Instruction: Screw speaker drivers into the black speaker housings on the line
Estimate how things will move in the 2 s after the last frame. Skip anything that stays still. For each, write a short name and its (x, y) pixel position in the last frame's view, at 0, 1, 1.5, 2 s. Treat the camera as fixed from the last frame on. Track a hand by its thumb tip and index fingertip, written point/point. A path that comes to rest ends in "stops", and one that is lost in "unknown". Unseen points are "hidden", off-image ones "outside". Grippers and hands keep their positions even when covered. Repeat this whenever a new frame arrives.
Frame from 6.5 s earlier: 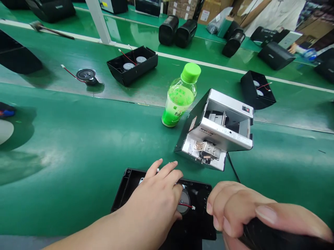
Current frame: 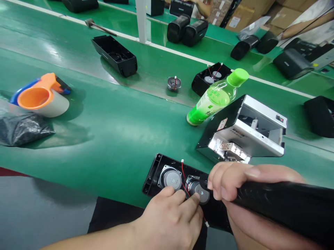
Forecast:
black electric screwdriver: (279, 203) hidden hidden outside
left hand: (200, 213)/(199, 211) (165, 181)/(176, 174) (168, 188)/(176, 169) (172, 190)/(176, 173)

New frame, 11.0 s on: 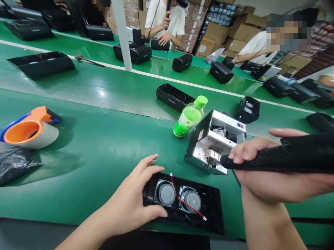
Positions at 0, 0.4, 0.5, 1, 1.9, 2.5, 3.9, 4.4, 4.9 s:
black electric screwdriver: (284, 157) (249, 161) (239, 162) (193, 167) (185, 163) (178, 166) (278, 151) hidden hidden
empty black speaker housing: (175, 98) (175, 98) (175, 98) (175, 98) (175, 98) (175, 98) (201, 100) (159, 82) (121, 131)
left hand: (161, 212)/(162, 172) (162, 227)/(157, 165) (165, 228)/(160, 164) (169, 229)/(163, 163) (170, 228)/(163, 164) (171, 228)/(165, 164) (192, 106)/(193, 100) (149, 98)/(148, 97) (117, 148)/(118, 146)

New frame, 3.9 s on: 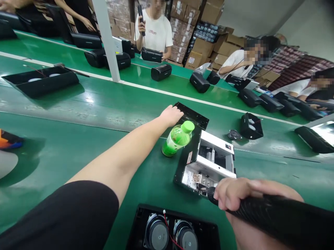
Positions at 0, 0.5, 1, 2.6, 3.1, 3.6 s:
black electric screwdriver: (271, 214) hidden hidden hidden outside (304, 213)
empty black speaker housing: (190, 116) (145, 101) (99, 159) (100, 167) stops
left hand: (182, 121)/(183, 115) (135, 117)/(135, 114) (94, 178)/(96, 175) outside/(145, 206) outside/(145, 205) outside/(152, 205)

